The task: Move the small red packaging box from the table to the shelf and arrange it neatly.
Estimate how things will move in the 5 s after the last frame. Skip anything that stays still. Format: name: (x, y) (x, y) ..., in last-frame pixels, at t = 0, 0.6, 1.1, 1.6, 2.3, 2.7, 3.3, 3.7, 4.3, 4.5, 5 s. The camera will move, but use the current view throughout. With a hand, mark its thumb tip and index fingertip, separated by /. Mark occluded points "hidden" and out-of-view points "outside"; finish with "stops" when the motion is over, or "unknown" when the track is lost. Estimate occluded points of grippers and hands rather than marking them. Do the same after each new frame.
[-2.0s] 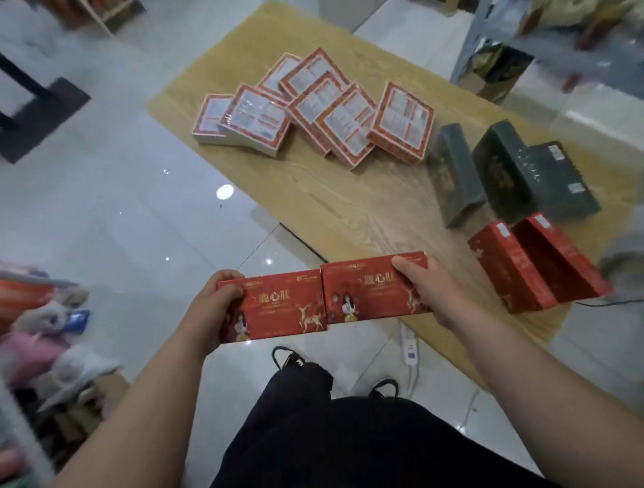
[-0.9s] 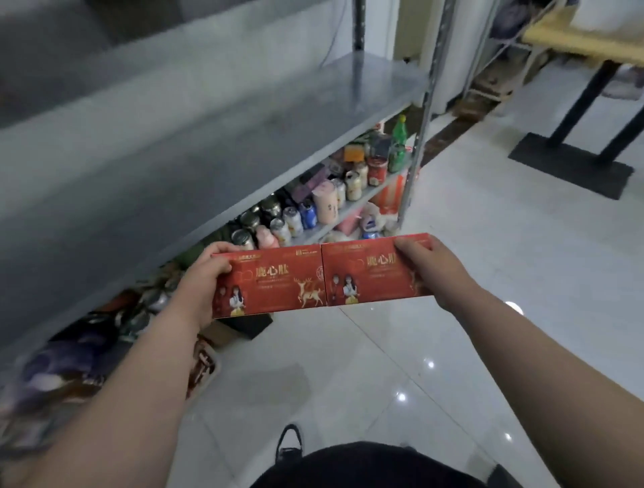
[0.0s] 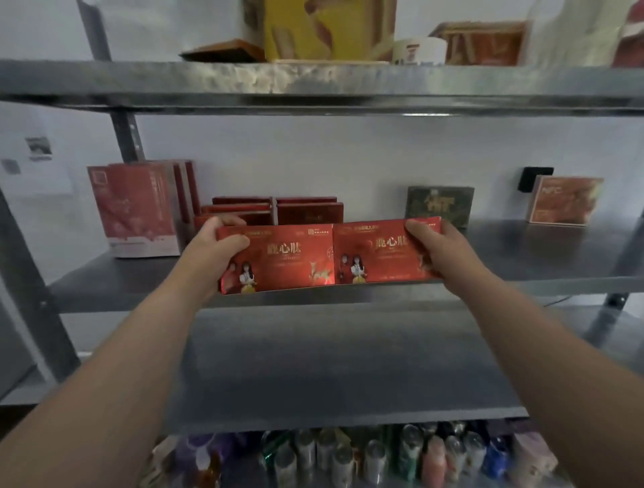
small red box with deer print: (276, 259) (320, 235) (315, 234) (308, 233) stops
small red box with deer print: (386, 252) (395, 230) (387, 222) (371, 214) stops
left hand: (250, 239)/(247, 225) (299, 229)/(300, 215) (308, 238)/(312, 212) (391, 255)/(390, 247) (385, 257)/(389, 249) (415, 279)/(411, 260) outside unknown
right hand: (405, 221)/(414, 225) (409, 216)/(416, 208) (399, 229)/(398, 205) (380, 221)/(381, 197) (388, 230)/(392, 224) (421, 269)/(423, 260) outside unknown

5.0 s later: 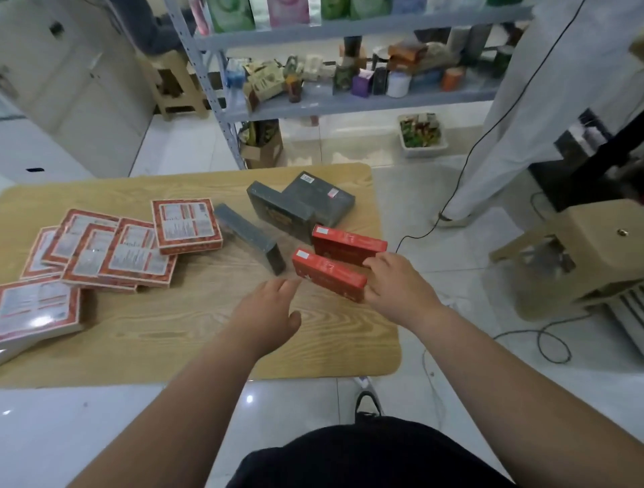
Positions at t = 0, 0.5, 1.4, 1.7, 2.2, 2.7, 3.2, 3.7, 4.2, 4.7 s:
small red box with deer print: (329, 275) (338, 276) (250, 335) (175, 416) outside outside hidden hidden hidden hidden
small red box with deer print: (348, 244) (350, 241) (347, 290) (271, 331) outside outside hidden hidden hidden hidden
left hand: (298, 309)/(298, 273) (301, 273)/(315, 254) (210, 337)/(216, 328) (117, 439)/(123, 429) outside unknown
right hand: (369, 287)/(367, 266) (376, 264)/(377, 243) (373, 260)/(369, 265) (288, 287)/(288, 297) outside outside unknown

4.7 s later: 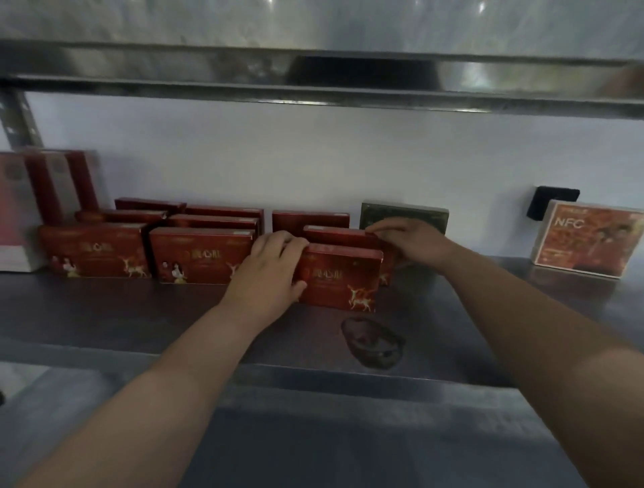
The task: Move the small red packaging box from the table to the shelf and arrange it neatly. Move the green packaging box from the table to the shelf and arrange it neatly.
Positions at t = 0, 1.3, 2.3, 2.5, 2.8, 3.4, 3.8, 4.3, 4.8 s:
small red box with deer print: (336, 278) (316, 264) (317, 270) stops
small red box with deer print: (350, 241) (316, 229) stops
left hand: (302, 284)/(302, 243) (291, 320)/(291, 306) outside/(422, 444) outside outside unknown
right hand: (377, 229)/(364, 230) (335, 271)/(334, 245) outside/(460, 481) outside outside unknown

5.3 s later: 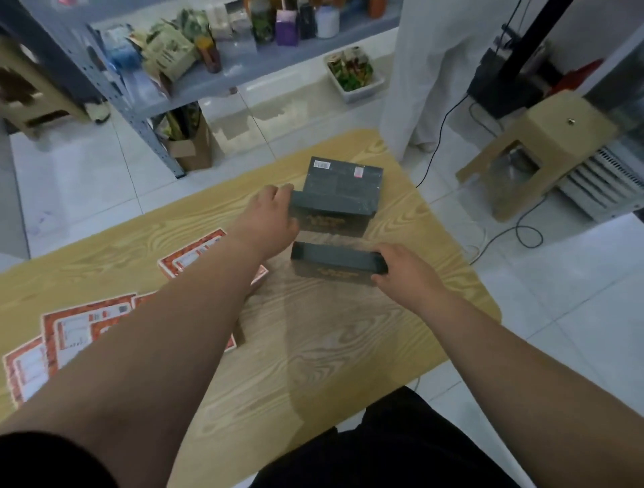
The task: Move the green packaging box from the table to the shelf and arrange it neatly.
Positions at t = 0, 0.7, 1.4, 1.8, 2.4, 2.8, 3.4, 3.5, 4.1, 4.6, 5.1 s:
dark green box with gold lettering: (338, 262) (414, 265) (330, 353) outside outside hidden hidden hidden hidden hidden hidden
dark green box with gold lettering: (330, 213) (344, 269) outside outside outside hidden hidden hidden hidden hidden hidden
left hand: (295, 218)/(289, 184) (332, 293)/(324, 264) outside outside unknown
right hand: (374, 274)/(373, 251) (453, 272)/(450, 247) (326, 329)/(326, 322) outside outside unknown

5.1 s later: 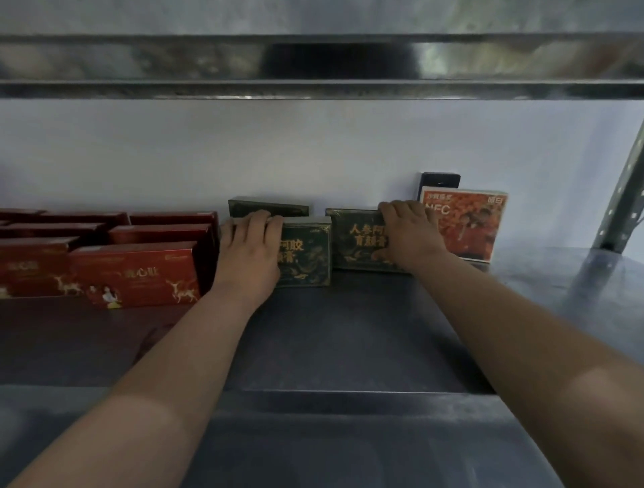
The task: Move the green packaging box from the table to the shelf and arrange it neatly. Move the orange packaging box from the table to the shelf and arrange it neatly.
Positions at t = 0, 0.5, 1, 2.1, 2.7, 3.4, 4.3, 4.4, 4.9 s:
dark green box with gold lettering: (284, 253) (270, 249) (274, 255) stops
left hand: (262, 270)/(270, 226) (253, 269)/(259, 223) (311, 296)/(303, 272) outside unknown
right hand: (373, 256)/(383, 208) (365, 248)/(375, 199) (365, 277)/(366, 247) outside unknown

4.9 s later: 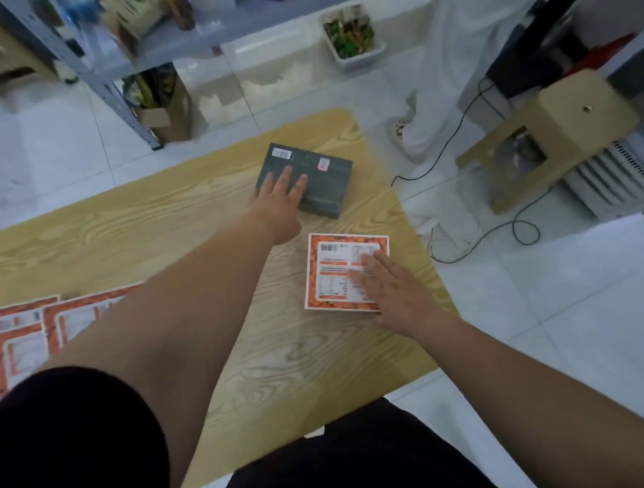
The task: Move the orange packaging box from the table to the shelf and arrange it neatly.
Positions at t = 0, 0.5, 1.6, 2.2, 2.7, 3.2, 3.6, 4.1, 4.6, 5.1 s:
dark green box with gold lettering: (305, 179) (259, 241) (250, 420) outside outside outside hidden hidden hidden hidden
orange NFC box: (347, 272) (356, 271) (333, 377) (227, 367) outside outside hidden hidden hidden hidden
left hand: (294, 221)/(300, 173) (265, 293)/(258, 254) outside/(257, 439) outside outside unknown
right hand: (371, 318)/(353, 268) (374, 318)/(365, 263) (351, 437)/(343, 400) (234, 358)/(227, 357) outside outside unknown

